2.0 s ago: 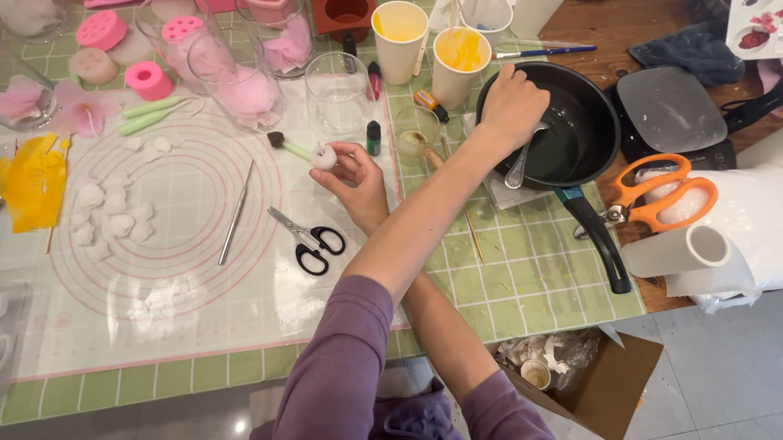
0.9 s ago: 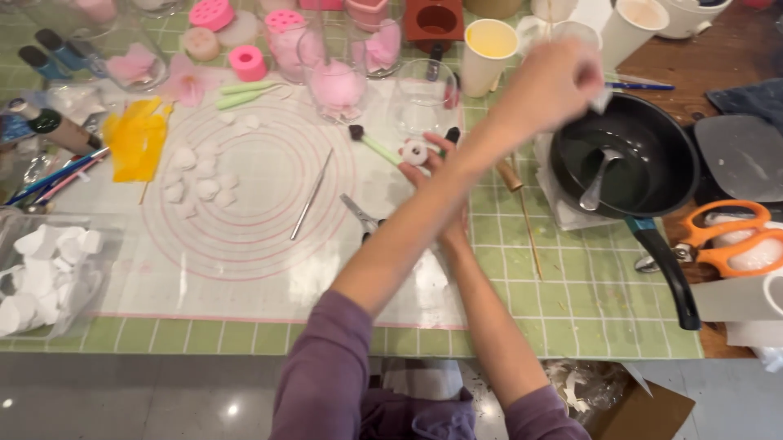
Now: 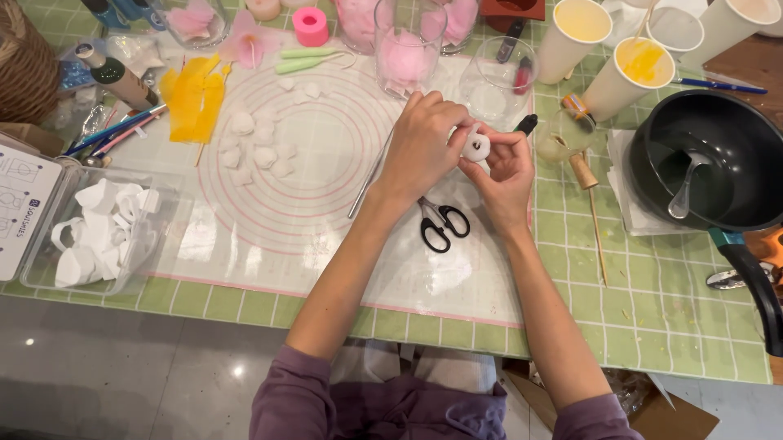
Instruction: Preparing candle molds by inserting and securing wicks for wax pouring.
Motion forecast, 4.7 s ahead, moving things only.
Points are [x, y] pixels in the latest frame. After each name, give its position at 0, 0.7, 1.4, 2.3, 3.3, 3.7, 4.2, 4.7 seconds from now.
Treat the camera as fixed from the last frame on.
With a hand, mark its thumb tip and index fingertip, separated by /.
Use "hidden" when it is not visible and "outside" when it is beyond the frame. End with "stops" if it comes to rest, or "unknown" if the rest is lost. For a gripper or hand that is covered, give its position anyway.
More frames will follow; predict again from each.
left hand: [466, 128]/[465, 128] [470, 136]/[471, 134] [462, 132]/[472, 121] [466, 139]/[471, 133] [473, 148]/[475, 139] stops
right hand: [460, 162]/[488, 139] [457, 163]/[486, 123] [464, 161]/[482, 132] [463, 162]/[486, 137] [463, 165]/[484, 137] [463, 165]/[487, 136] [463, 164]/[487, 138] [463, 166]/[492, 121]

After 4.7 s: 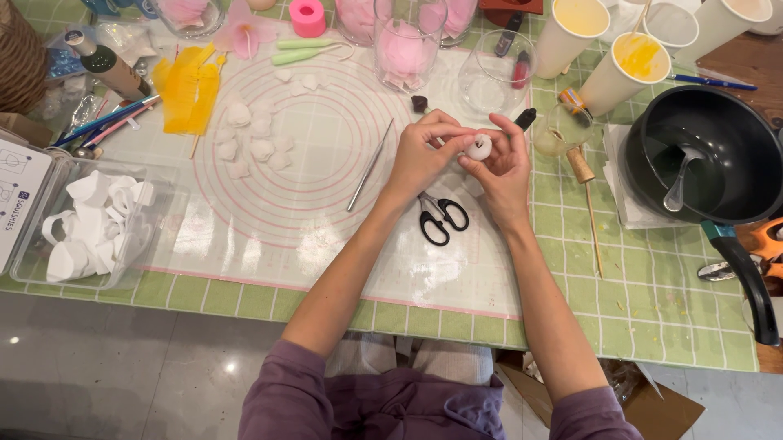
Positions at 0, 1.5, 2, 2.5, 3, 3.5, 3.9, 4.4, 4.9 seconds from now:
white wax flower bud: [480, 147] [490, 133] [488, 137] [490, 137] [491, 138] [482, 137] [484, 136] [488, 136] [492, 140]
small white wax petal: [310, 82] [310, 82] [310, 82] [343, 61] [383, 35] hidden hidden hidden hidden
left hand: [470, 140]/[475, 131] [487, 146]/[481, 126] [478, 141]/[476, 116] [314, 78]/[310, 69] [383, 27]/[380, 20] [693, 113]/[694, 106] [679, 130]/[671, 140] [695, 122]/[698, 116] [485, 77]/[484, 80]
right hand: [462, 160]/[491, 115] [478, 148]/[504, 127] [475, 152]/[496, 121] [478, 151]/[497, 123] [476, 151]/[498, 122] [466, 154]/[486, 122] [471, 150]/[489, 119] [472, 149]/[499, 117] [475, 152]/[501, 132]

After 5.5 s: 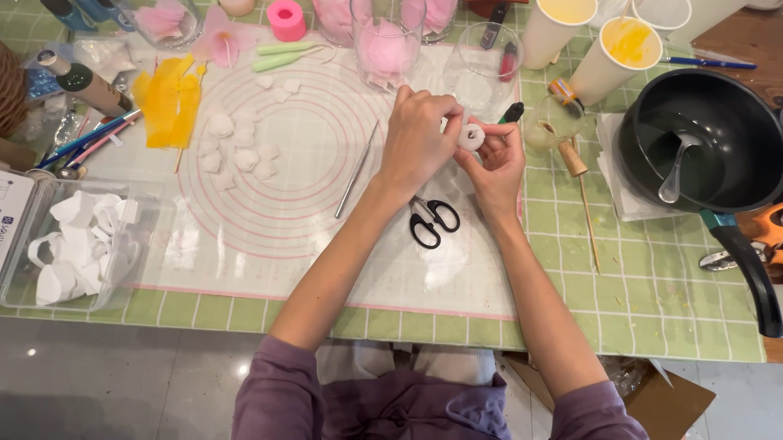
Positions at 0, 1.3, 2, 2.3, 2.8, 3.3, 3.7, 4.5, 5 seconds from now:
left hand: [456, 115]/[454, 119] [458, 129]/[464, 123] [453, 129]/[460, 115] [449, 131]/[460, 120] [462, 143]/[464, 128] [469, 150]/[460, 131] [463, 148]/[460, 129] stops

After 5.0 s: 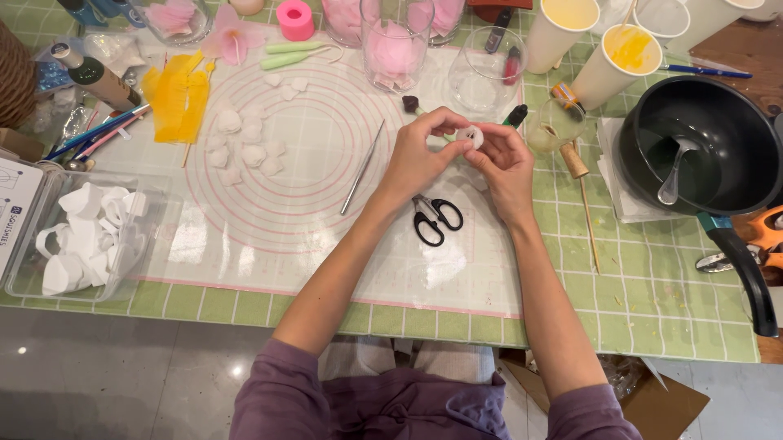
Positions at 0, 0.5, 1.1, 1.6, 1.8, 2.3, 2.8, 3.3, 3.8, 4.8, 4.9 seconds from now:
white wax flower bud: [470, 137] [471, 135] [490, 130] [488, 133] [483, 134] [482, 141] [483, 143] [482, 143] [478, 143] [466, 142] [466, 143]
small white wax petal: [298, 84] [298, 84] [298, 84] [298, 84] [298, 84] [298, 84] [303, 68] [308, 52] [312, 37] hidden hidden
left hand: [470, 145]/[466, 126] [471, 144]/[461, 119] [483, 144]/[481, 117] [480, 145]/[480, 116] [476, 143]/[471, 104] [425, 105]/[420, 83] [295, 70]/[291, 66] [287, 76]/[292, 73] [309, 50]/[311, 39] [666, 131]/[673, 137] [664, 132]/[671, 138]
right hand: [468, 153]/[478, 127] [470, 151]/[481, 125] [483, 145]/[505, 119] [479, 148]/[505, 118] [475, 150]/[501, 103] [468, 157]/[479, 128] [469, 160]/[477, 131] [469, 158]/[481, 129] [467, 158]/[477, 132] [457, 160]/[466, 132] [458, 159]/[467, 132]

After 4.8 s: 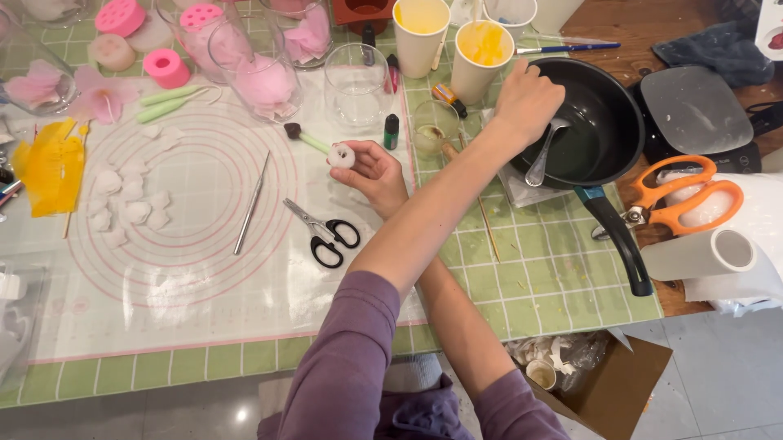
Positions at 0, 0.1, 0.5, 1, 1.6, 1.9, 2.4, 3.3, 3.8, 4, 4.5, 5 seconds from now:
left hand: [532, 107]/[539, 112] [532, 108]/[539, 113] [540, 105]/[545, 93] [333, 74]/[331, 76] [330, 133]/[332, 132] [334, 137]/[336, 138] [335, 144]/[337, 144] [342, 152]/[340, 146] [344, 152]/[345, 146] [343, 154]/[344, 146] [329, 145]/[331, 123] [332, 151]/[338, 133]
right hand: [334, 174]/[341, 146] [336, 173]/[342, 145] [338, 172]/[345, 142] [343, 166]/[357, 138] [340, 168]/[354, 141] [338, 170]/[351, 143] [335, 172]/[344, 135] [335, 172]/[348, 134] [338, 171]/[352, 137] [340, 170]/[356, 142] [345, 165]/[361, 141] [346, 164]/[361, 133]

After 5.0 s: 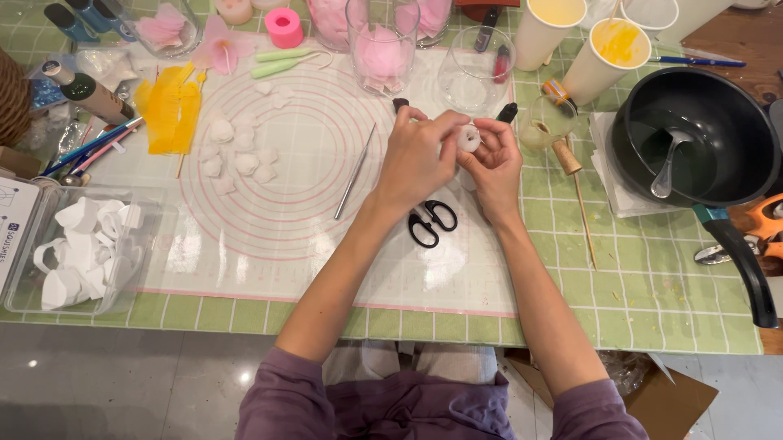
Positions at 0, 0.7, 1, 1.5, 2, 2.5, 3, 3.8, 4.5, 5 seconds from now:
small white wax petal: [278, 100] [278, 100] [278, 100] [278, 100] [278, 100] [278, 100] [278, 100] hidden hidden [689, 72]
left hand: [454, 137]/[467, 119] [476, 165]/[471, 125] [476, 159]/[473, 126] [478, 158]/[479, 124] [479, 154]/[480, 120] [478, 155]/[476, 122] [478, 156]/[478, 109] [284, 61]/[287, 56] [278, 51]/[279, 52] [685, 54]/[684, 42]
right hand: [456, 152]/[476, 122] [455, 153]/[486, 121] [457, 153]/[483, 111] [462, 148]/[478, 122] [464, 146]/[490, 120] [465, 147]/[489, 129] [462, 149]/[480, 124] [454, 147]/[466, 125] [451, 147]/[464, 127] [450, 140]/[451, 120]

